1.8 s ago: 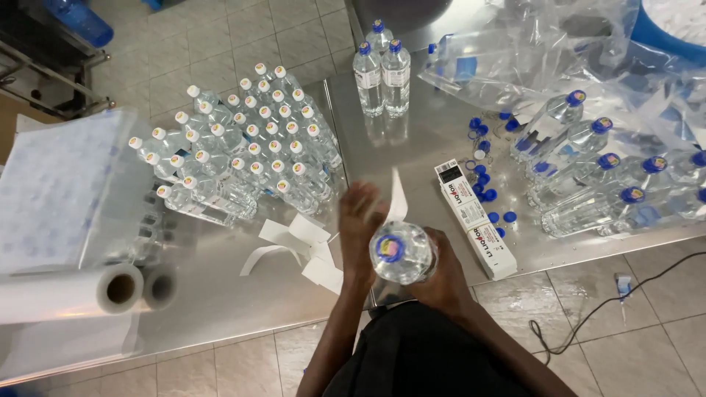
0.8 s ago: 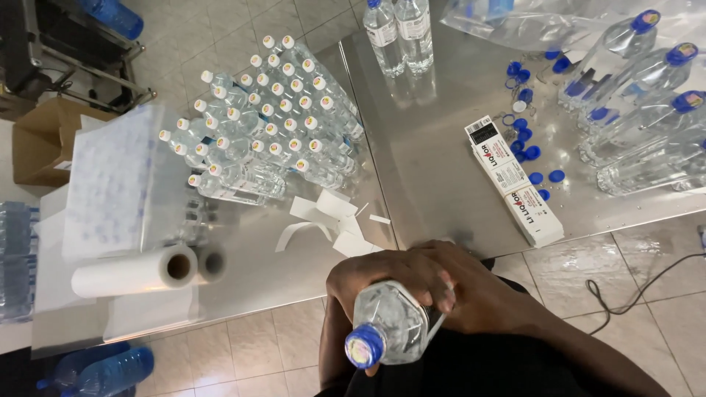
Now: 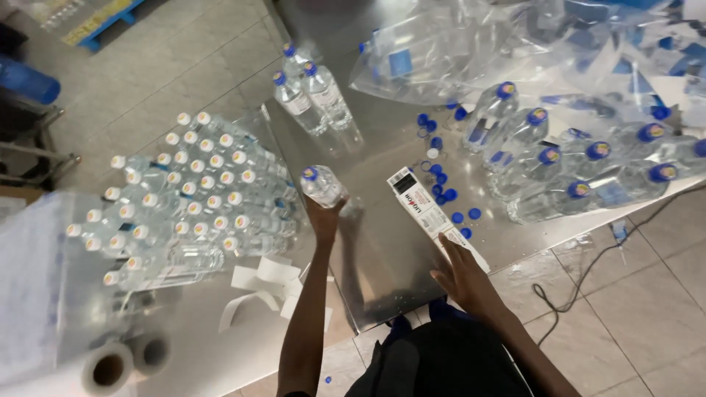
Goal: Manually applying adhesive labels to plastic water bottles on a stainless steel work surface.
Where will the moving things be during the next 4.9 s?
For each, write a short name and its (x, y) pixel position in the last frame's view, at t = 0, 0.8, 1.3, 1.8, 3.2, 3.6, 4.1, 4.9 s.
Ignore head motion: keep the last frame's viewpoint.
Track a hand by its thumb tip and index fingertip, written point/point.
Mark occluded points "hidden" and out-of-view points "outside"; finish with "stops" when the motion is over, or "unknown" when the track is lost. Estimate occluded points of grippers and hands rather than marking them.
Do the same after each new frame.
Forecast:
clear water bottle with blue cap: (323, 186) (306, 133) stops
clear water bottle with blue cap: (489, 116) (457, 130) (435, 140) (376, 255) (365, 271) stops
white printed LIQUOR label: hidden hidden hidden hidden (427, 230) (427, 231) (408, 171) (359, 253)
left hand: (350, 197)/(306, 182) (343, 196)/(296, 185) (329, 304)/(304, 287) (361, 271)/(354, 253) (442, 287)/(449, 273) (462, 297)/(467, 272) (455, 294)/(466, 271) (345, 264)/(350, 252)
right hand: (433, 274)/(440, 235) (474, 117)/(473, 88) (427, 155)/(451, 118) (365, 236)/(392, 213) (407, 197)/(409, 187) (413, 199)/(414, 193) (420, 154)/(426, 146) (374, 276)/(378, 251)

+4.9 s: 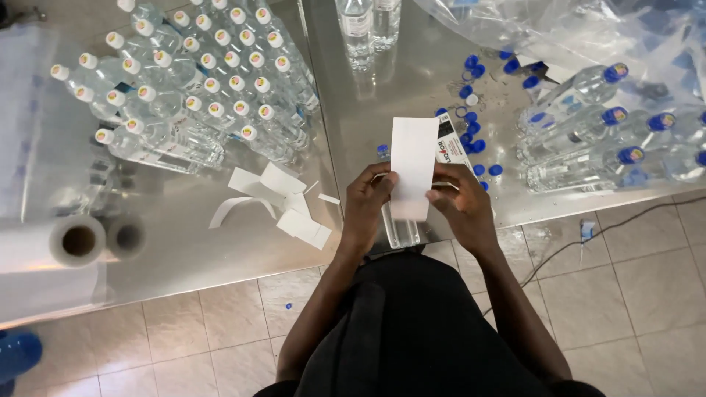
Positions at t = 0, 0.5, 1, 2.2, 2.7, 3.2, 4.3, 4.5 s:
white printed LIQUOR label: (413, 168) (410, 198) (403, 229) (396, 249) (395, 256) (395, 251) (400, 228) (404, 193)
white backing paper piece: hidden hidden hidden (346, 217) (344, 222) (338, 226) (283, 201) hidden
left hand: (394, 176)/(399, 166) (399, 211)/(405, 189) (389, 225)/(394, 209) (363, 208)/(374, 193) (364, 216)/(368, 198) (363, 215)/(370, 196) (279, 191)/(290, 186) (300, 190)/(249, 173)
right hand: (428, 192)/(434, 170) (403, 213)/(410, 213) (393, 229)/(397, 231) (399, 241)/(378, 215) (382, 243)/(360, 210) (395, 244)/(372, 214) (400, 224)/(389, 201) (408, 198)/(409, 190)

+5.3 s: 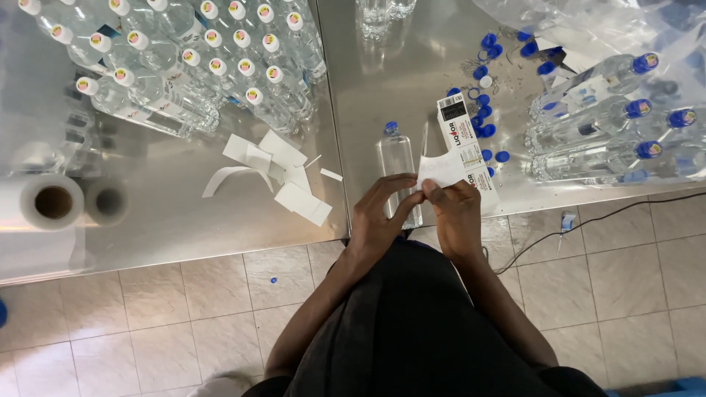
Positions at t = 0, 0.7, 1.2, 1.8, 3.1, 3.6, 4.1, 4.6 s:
white printed LIQUOR label: (443, 169) (424, 161) (431, 158) (432, 162) (474, 149) (422, 158) (364, 164) (402, 170)
curled white backing paper strip: hidden (382, 164) (393, 166) (380, 145) (324, 160) (281, 184) stops
left hand: (422, 195)/(415, 179) (361, 176)/(365, 176) (346, 172)/(371, 162) (379, 173)/(399, 169) (320, 165)/(322, 155) (380, 200)/(375, 173) (369, 178)/(368, 158) (394, 161)/(393, 186)
right hand: (425, 180)/(423, 176) (468, 166)/(421, 180) (424, 169)/(419, 161) (423, 172)/(421, 161) (488, 149)/(492, 130) (419, 189)/(421, 176) (404, 208)/(408, 200) (424, 163)/(421, 185)

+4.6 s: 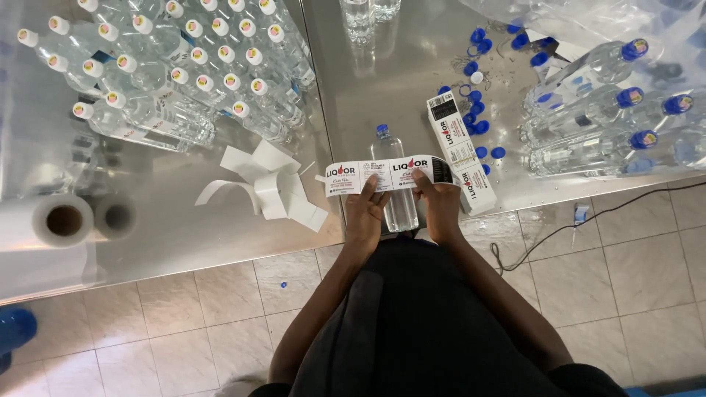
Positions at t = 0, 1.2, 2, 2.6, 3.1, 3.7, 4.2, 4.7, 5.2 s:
clear water bottle with blue cap: (394, 182) (394, 182) (394, 182) (388, 173) (350, 164) (335, 182) (396, 195) (371, 241) (371, 301)
white printed LIQUOR label: (386, 174) (395, 153) (393, 151) (384, 149) (346, 162) (333, 196) (382, 214) (401, 240) (406, 293)
left hand: (374, 167)/(373, 192) (377, 155)/(368, 157) (376, 152)/(366, 154) (368, 150)/(359, 151) (328, 153)/(345, 147) (337, 157)/(345, 138) (368, 177)/(359, 118) (383, 294)/(370, 208) (350, 353)/(395, 298)
right hand: (410, 166)/(409, 188) (409, 148)/(413, 151) (406, 147)/(412, 150) (396, 149)/(403, 155) (355, 204)/(365, 169) (337, 228)/(362, 149) (360, 240)/(378, 200) (386, 228)/(407, 181) (374, 280)/(365, 229)

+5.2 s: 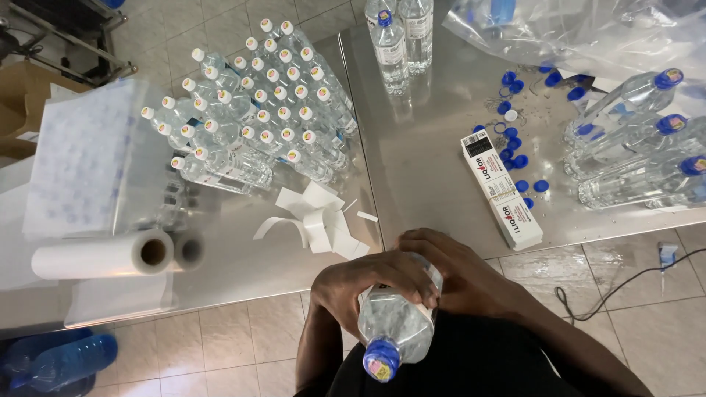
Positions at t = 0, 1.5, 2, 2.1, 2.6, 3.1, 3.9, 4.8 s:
clear water bottle with blue cap: (399, 311) (405, 76) (403, 55) (411, 69) stops
clear water bottle with blue cap: (621, 107) (621, 107) (621, 107) (621, 107) (578, 101) (446, 169) (412, 215) (417, 212)
white printed LIQUOR label: (425, 296) (407, 78) (404, 56) (410, 57) stops
left hand: (378, 356)/(417, 302) (424, 89)/(378, 82) (428, 76)/(374, 79) (442, 104)/(385, 102) (379, 242)/(350, 227) (378, 233)/(370, 215) (346, 255)/(346, 233) (501, 267)/(506, 254)
right hand: (408, 300)/(398, 251) (514, 253)/(514, 227) (601, 147)/(638, 113) (609, 113)/(680, 73) (580, 110)/(598, 68) (473, 132)/(508, 109) (399, 182)/(413, 166) (483, 153)/(487, 145)

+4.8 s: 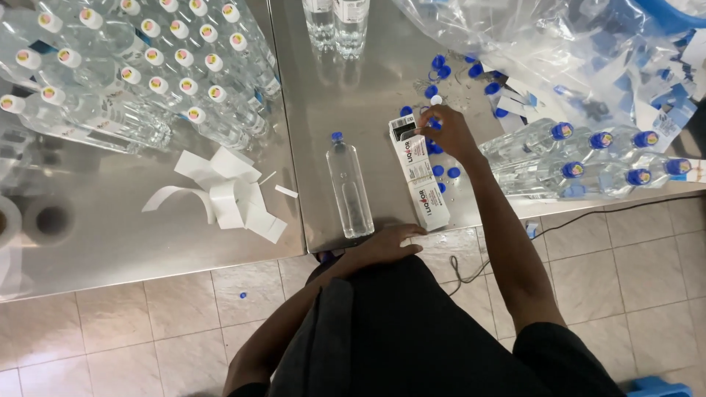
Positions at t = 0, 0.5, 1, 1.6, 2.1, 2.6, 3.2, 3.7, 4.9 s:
white printed LIQUOR label: (418, 174) (432, 173) (434, 137) (346, 180) (352, 177) (354, 188) (362, 219) (366, 226) (386, 211)
white backing paper piece: hidden hidden hidden hidden hidden hidden hidden (335, 192) (236, 196)
left hand: (423, 246)/(428, 233) (426, 247)/(443, 226) (429, 249)/(445, 224) (336, 133)/(356, 132) (348, 176)/(365, 166) (347, 202)/(355, 175) (353, 206)/(360, 193) (317, 191)/(332, 195) (241, 185)/(239, 181)
right hand: (417, 132)/(421, 124) (436, 133)/(437, 126) (443, 84)/(444, 84) (385, 245)/(369, 247) (358, 200)/(370, 200) (352, 198)/(354, 201) (358, 212)/(358, 204) (369, 217)/(358, 203) (387, 195)/(386, 194)

